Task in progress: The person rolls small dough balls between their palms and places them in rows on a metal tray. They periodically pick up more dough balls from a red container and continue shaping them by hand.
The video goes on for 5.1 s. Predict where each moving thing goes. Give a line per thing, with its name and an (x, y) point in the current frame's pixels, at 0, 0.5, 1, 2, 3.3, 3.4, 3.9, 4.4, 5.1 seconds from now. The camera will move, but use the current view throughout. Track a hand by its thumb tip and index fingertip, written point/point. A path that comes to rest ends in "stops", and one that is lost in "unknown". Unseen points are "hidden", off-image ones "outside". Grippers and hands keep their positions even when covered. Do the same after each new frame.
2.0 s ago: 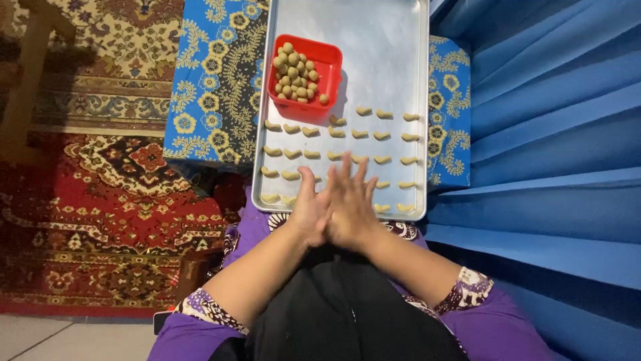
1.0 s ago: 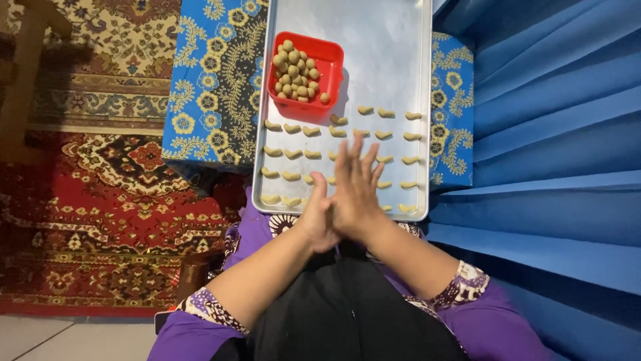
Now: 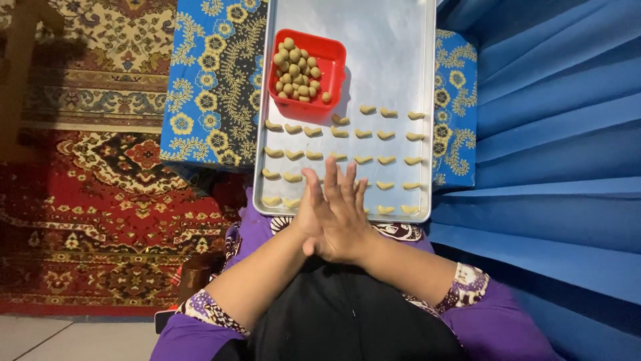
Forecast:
small dough piece: hidden hidden hidden hidden hidden (327, 206) (321, 202) (326, 161) (331, 122)
left hand: (304, 146)/(364, 145) (290, 160)/(339, 155) (289, 161)/(346, 160) (298, 166)/(346, 160) (290, 158)/(349, 152) (277, 159)/(345, 145) (285, 168)/(325, 165) (311, 167)/(322, 180) (281, 151)/(308, 158)
right hand: (301, 258)/(312, 179) (306, 243)/(320, 174) (317, 207)/(333, 157) (317, 200)/(344, 137) (305, 213)/(327, 152) (312, 198)/(337, 134) (319, 210)/(321, 198) (314, 216)/(312, 215) (334, 128)/(334, 121)

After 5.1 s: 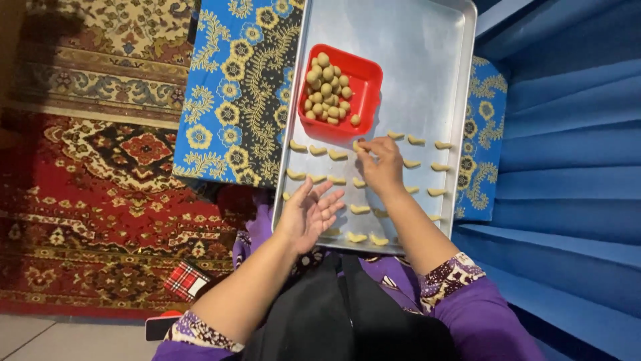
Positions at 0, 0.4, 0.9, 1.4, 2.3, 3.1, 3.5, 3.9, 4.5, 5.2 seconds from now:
small dough piece: (358, 146) (379, 127) (378, 128) (377, 129) stops
small dough piece: (356, 119) (356, 119) (356, 119) (356, 119) (315, 205) hidden hidden hidden hidden hidden
left hand: (308, 178)/(331, 183) (309, 180)/(332, 186) (307, 181)/(332, 186) (309, 181)/(333, 186) (288, 170)/(333, 173) (297, 174)/(342, 174) (295, 176)/(337, 176) (300, 183)/(337, 181) (302, 183)/(336, 180) (290, 180)/(335, 176)
right hand: (360, 152)/(361, 145) (379, 131)/(381, 125) (375, 136)/(377, 127) (362, 117)/(369, 112) (317, 194)/(315, 148) (290, 199)/(329, 150) (293, 219)/(319, 163) (290, 242)/(317, 180) (299, 202)/(331, 153) (310, 190)/(342, 149)

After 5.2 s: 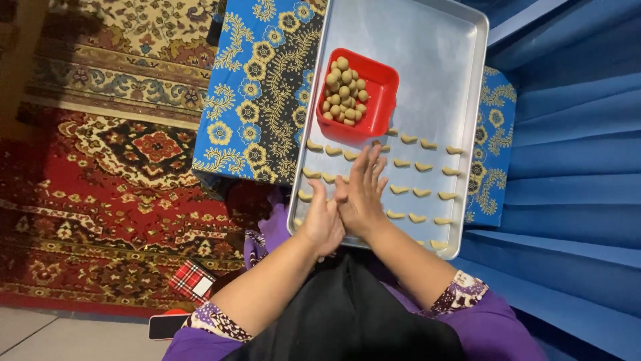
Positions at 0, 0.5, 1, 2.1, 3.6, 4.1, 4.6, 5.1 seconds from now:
left hand: (310, 176)/(352, 176) (316, 200)/(358, 179) (312, 208)/(340, 169) (306, 176)/(347, 168) (293, 176)/(354, 161) (288, 177)/(335, 176) (336, 179)/(343, 184) (298, 169)/(345, 169)
right hand: (327, 188)/(360, 149) (319, 212)/(352, 153) (317, 230)/(337, 174) (328, 191)/(355, 147) (324, 214)/(348, 153) (331, 218)/(333, 204) (338, 221)/(333, 219) (355, 143)/(364, 127)

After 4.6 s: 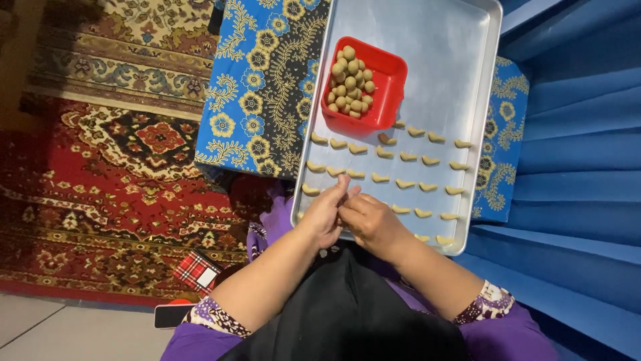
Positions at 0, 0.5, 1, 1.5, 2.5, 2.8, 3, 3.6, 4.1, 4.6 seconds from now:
red plastic container of dough balls: (365, 85) (365, 85) (363, 68) (363, 61) stops
small dough piece: (333, 203) (332, 201) (333, 200) (332, 198) (364, 131) stops
crescent-shaped dough piece: (387, 139) (387, 139) (387, 139) (387, 139) (387, 139) (387, 139) (387, 139) (384, 138) (386, 140) (403, 118)
left hand: (341, 173)/(347, 178) (302, 162)/(349, 162) (300, 164)/(340, 160) (305, 164)/(337, 167) (306, 163)/(341, 168) (305, 163)/(341, 168) (307, 163)/(341, 167) (310, 163)/(343, 167) stops
right hand: (341, 216)/(337, 214) (360, 136)/(370, 119) (368, 113)/(361, 100) (333, 202)/(326, 188) (364, 134)/(365, 126) (369, 133)/(368, 120) (397, 125)/(395, 115) (390, 138)/(390, 130) (388, 149)/(390, 138) (402, 130)/(405, 120)

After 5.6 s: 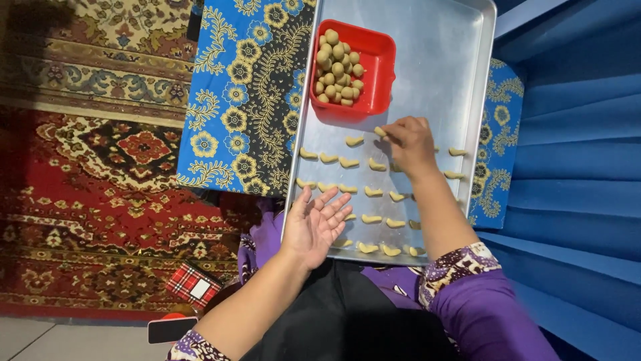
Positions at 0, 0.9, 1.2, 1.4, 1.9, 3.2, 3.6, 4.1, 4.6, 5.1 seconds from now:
small dough piece: (354, 141) (354, 141) (353, 142) (353, 142) (337, 126) stops
crescent-shaped dough piece: (381, 132) (356, 128) stops
small dough ball: hidden hidden hidden hidden hidden hidden (363, 93) (372, 91) (328, 194) hidden
left hand: (306, 187)/(337, 188) (306, 187)/(336, 189) (307, 188)/(337, 189) (307, 188)/(337, 189) (307, 187)/(338, 189) (312, 189)/(339, 193) (312, 188)/(338, 192) (308, 185)/(331, 187) (302, 179)/(323, 181) (284, 184)/(329, 179)
right hand: (385, 136)/(384, 130) (363, 131)/(361, 128) (356, 149)/(356, 140) (355, 147)/(357, 140) (337, 132)/(340, 126) (350, 111)/(356, 84) (355, 105)/(364, 90) (368, 95)/(375, 81) (327, 199)/(330, 187) (305, 247)/(311, 185)

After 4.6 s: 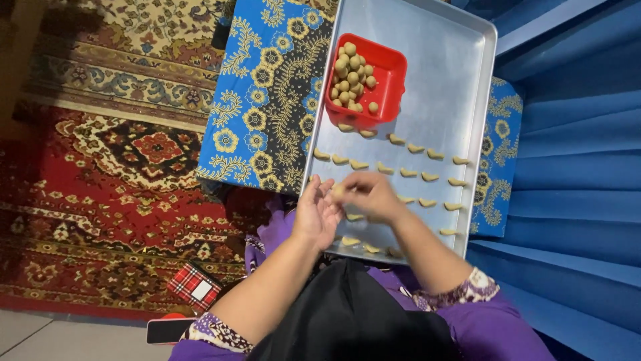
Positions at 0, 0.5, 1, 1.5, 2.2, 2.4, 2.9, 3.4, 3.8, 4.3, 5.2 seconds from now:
left hand: (314, 176)/(333, 180) (300, 177)/(341, 175) (333, 179)/(359, 156) (321, 182)/(349, 181) (327, 177)/(360, 179) (329, 215)/(359, 191) (321, 250)/(345, 192) (333, 189)/(366, 188) (333, 196)/(375, 193) (333, 200)/(369, 196) (338, 192)/(375, 193)
right hand: (338, 196)/(341, 184) (316, 239)/(325, 180) (309, 262)/(334, 188) (320, 252)/(344, 185) (318, 262)/(341, 192) (326, 209)/(359, 168) (319, 242)/(348, 184) (333, 236)/(360, 188) (337, 239)/(361, 192) (336, 226)/(375, 176) (320, 256)/(349, 199)

